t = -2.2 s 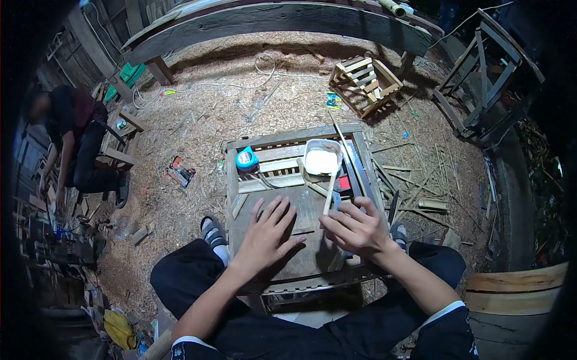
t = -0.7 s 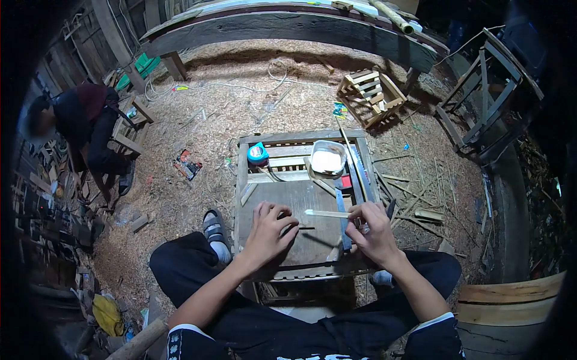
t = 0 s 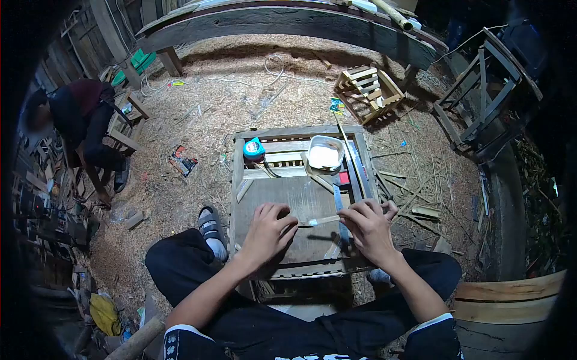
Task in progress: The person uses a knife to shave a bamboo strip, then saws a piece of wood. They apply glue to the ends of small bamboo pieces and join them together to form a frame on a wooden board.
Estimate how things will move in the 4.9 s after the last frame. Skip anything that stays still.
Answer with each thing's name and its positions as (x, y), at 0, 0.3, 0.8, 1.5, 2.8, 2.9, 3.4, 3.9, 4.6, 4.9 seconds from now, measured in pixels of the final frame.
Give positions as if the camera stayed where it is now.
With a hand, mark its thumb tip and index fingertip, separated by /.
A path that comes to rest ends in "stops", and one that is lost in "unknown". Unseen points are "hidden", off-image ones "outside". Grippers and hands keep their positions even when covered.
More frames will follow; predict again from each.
flat bamboo glue spreader stick: (331, 219) (325, 218) (319, 220) (322, 219) (324, 219) (326, 218) (318, 223) (317, 223) (319, 230) (318, 225)
right hand: (341, 220)/(342, 210) (336, 222)/(334, 214) (327, 221)/(326, 214) (331, 222)/(330, 215) (333, 220)/(333, 214) (334, 219)/(333, 213) (326, 222)/(325, 216) (326, 220)/(326, 214) (328, 226)/(328, 221) (328, 224)/(328, 218)

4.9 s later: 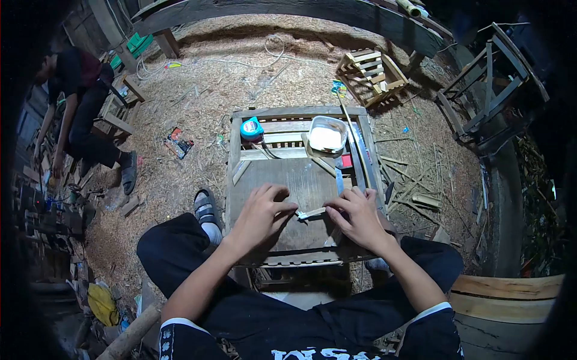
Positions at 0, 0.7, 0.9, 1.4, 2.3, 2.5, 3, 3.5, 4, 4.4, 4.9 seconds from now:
flat bamboo glue spreader stick: (319, 211) (323, 211) (324, 217) (323, 211) (324, 211) (327, 206) (331, 208) (321, 212) (318, 214) stops
left hand: (290, 212)/(297, 204) (289, 213)/(296, 203) (288, 212)/(295, 203) (287, 214)/(296, 204) (289, 212)/(295, 205) (290, 214)/(295, 195) (301, 228)/(296, 180) (301, 229)/(293, 180) (300, 229)/(293, 180) (299, 229)/(289, 178) (297, 232)/(288, 175)
right hand: (330, 209)/(330, 204) (333, 209)/(333, 203) (333, 212)/(333, 206) (333, 208)/(333, 203) (333, 207)/(334, 202) (338, 206)/(338, 200) (342, 208)/(343, 205) (330, 214)/(332, 204) stops

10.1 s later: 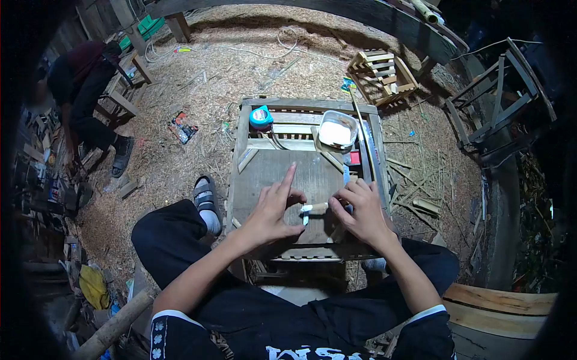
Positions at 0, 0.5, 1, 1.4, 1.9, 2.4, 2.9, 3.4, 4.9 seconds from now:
flat bamboo glue spreader stick: (323, 206) (322, 213) (325, 204) (339, 180) (350, 150) (346, 143) (348, 144) (346, 143) (337, 203)
short small bamboo piece: (306, 215) (306, 215) (306, 215) (305, 211) (313, 187) (319, 182) (319, 182) (324, 181) (307, 204)
left hand: (300, 224)/(291, 160) (299, 225)/(294, 162) (298, 225)/(293, 162) (301, 223)/(294, 161) (306, 199)/(297, 142) (312, 196)/(304, 138) (313, 195)/(305, 137) (318, 193)/(313, 137) (302, 216)/(294, 155)
right hand: (331, 201)/(337, 198) (331, 204)/(337, 202) (334, 198)/(339, 197) (350, 184)/(352, 182) (354, 165)/(357, 156) (348, 152)/(350, 145) (348, 154)/(349, 141) (348, 152)/(350, 144) (349, 210)/(352, 201)

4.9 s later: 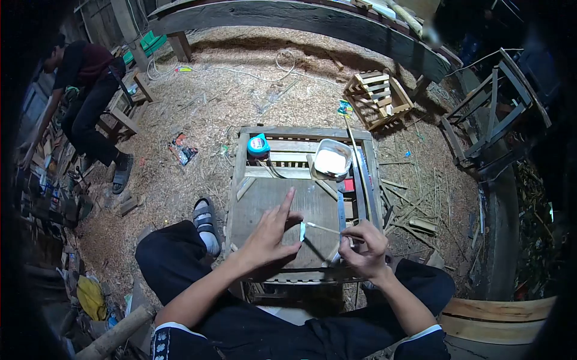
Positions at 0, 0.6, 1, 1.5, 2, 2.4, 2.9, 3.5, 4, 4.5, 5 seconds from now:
flat bamboo glue spreader stick: (330, 230) (323, 232) (323, 233) (324, 231) (322, 235) (322, 235) (324, 235) (321, 240) (321, 238) (322, 227) (340, 176)
short small bamboo piece: (302, 231) (301, 232) (301, 232) (301, 233) (301, 233) (301, 232) (302, 230) (301, 228) (303, 229) (302, 225) (313, 211)
right hand: (342, 237)/(344, 229) (333, 240)/(334, 232) (331, 241)/(332, 233) (331, 244)/(333, 233) (328, 245)/(330, 236) (331, 245)/(332, 237) (329, 251)/(334, 241) (326, 253)/(327, 245) (327, 251)/(329, 243) (332, 242)/(332, 234) (337, 190)/(338, 173)

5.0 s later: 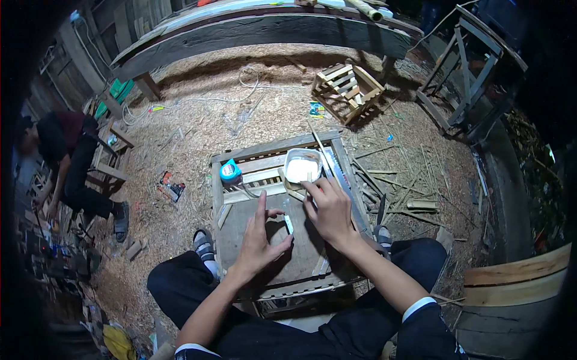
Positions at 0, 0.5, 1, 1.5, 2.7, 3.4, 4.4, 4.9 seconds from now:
short small bamboo piece: (288, 224) (284, 221) (286, 228) (292, 238) (292, 249) (292, 254) (281, 270) (276, 275)
left hand: (289, 236)/(261, 189) (286, 234)/(253, 187) (286, 241)/(245, 192) (291, 251)/(245, 197) (279, 241)/(241, 198) (278, 245)/(277, 236) (270, 263)/(267, 253) (268, 260)/(265, 250)
right hand: (309, 198)/(305, 182) (311, 220)/(306, 195) (300, 239)/(293, 211) (300, 251)/(290, 220) (297, 264)/(289, 231) (295, 269)/(286, 239) (288, 283)/(273, 254) (286, 285)/(269, 257)

